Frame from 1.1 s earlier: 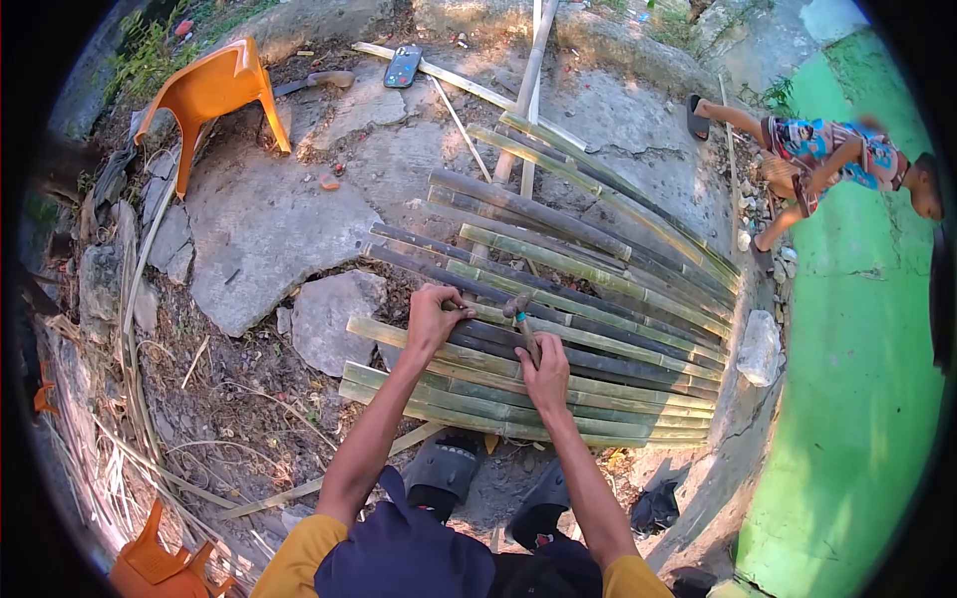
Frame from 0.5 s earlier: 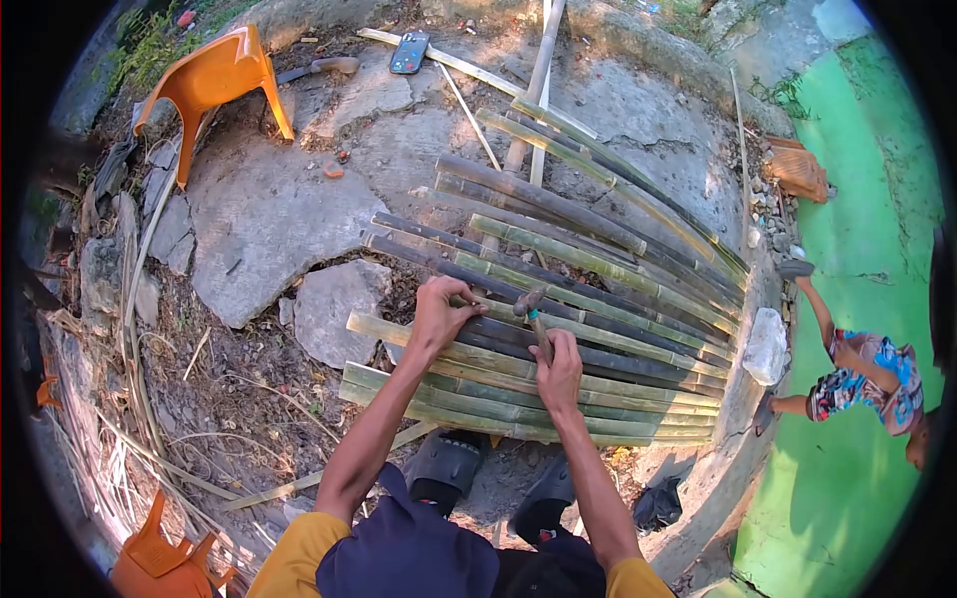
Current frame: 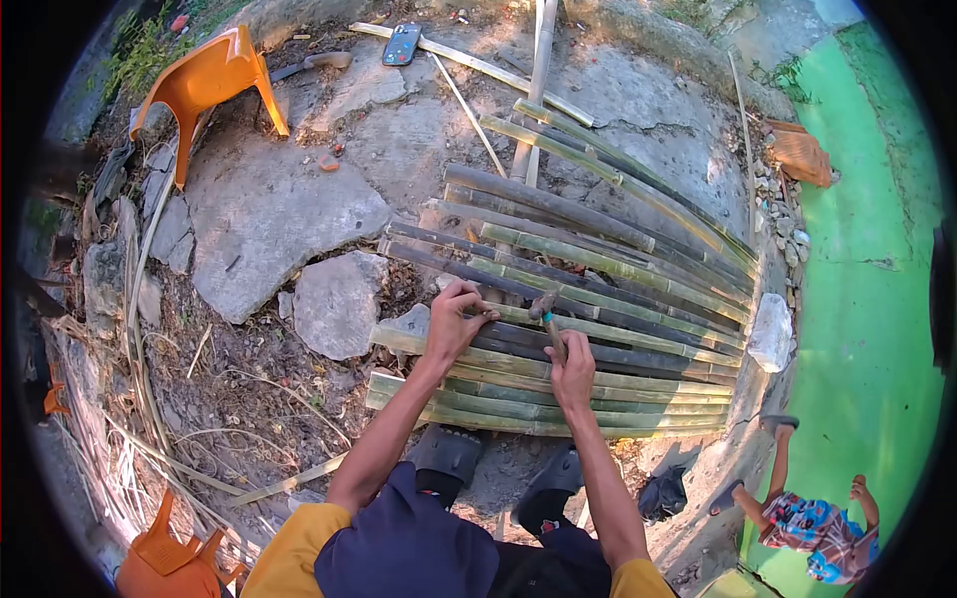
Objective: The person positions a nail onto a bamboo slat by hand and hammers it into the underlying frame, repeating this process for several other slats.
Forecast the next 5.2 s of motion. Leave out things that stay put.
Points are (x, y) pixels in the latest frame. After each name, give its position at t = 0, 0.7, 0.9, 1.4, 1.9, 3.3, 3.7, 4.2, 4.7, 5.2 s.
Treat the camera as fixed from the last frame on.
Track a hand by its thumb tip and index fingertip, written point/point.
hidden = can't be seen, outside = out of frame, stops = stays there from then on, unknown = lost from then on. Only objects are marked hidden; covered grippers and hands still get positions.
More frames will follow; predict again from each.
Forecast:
hammer with wooden handle and teal band: (550, 326) (509, 283) (536, 280) (525, 283) (522, 285) (510, 339) (516, 340) (507, 340) (516, 335) (514, 346)
right hand: (550, 345)/(560, 338) (492, 304)/(510, 299) (510, 302)/(525, 300) (499, 304)/(517, 303) (495, 305)/(515, 304) (507, 361)/(513, 344) (510, 362)/(507, 350) stops

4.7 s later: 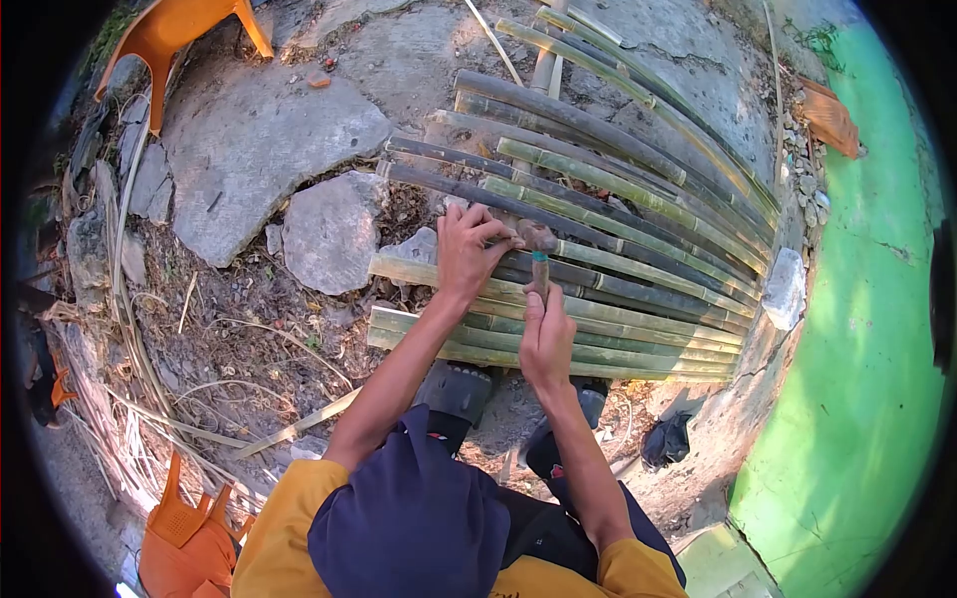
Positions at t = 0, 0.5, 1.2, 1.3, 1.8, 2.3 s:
left hand: (512, 241)/(505, 232) (511, 239)/(504, 233) (514, 236)/(504, 230) (509, 242)/(502, 235) (516, 274)/(475, 209) (516, 284)/(473, 213)

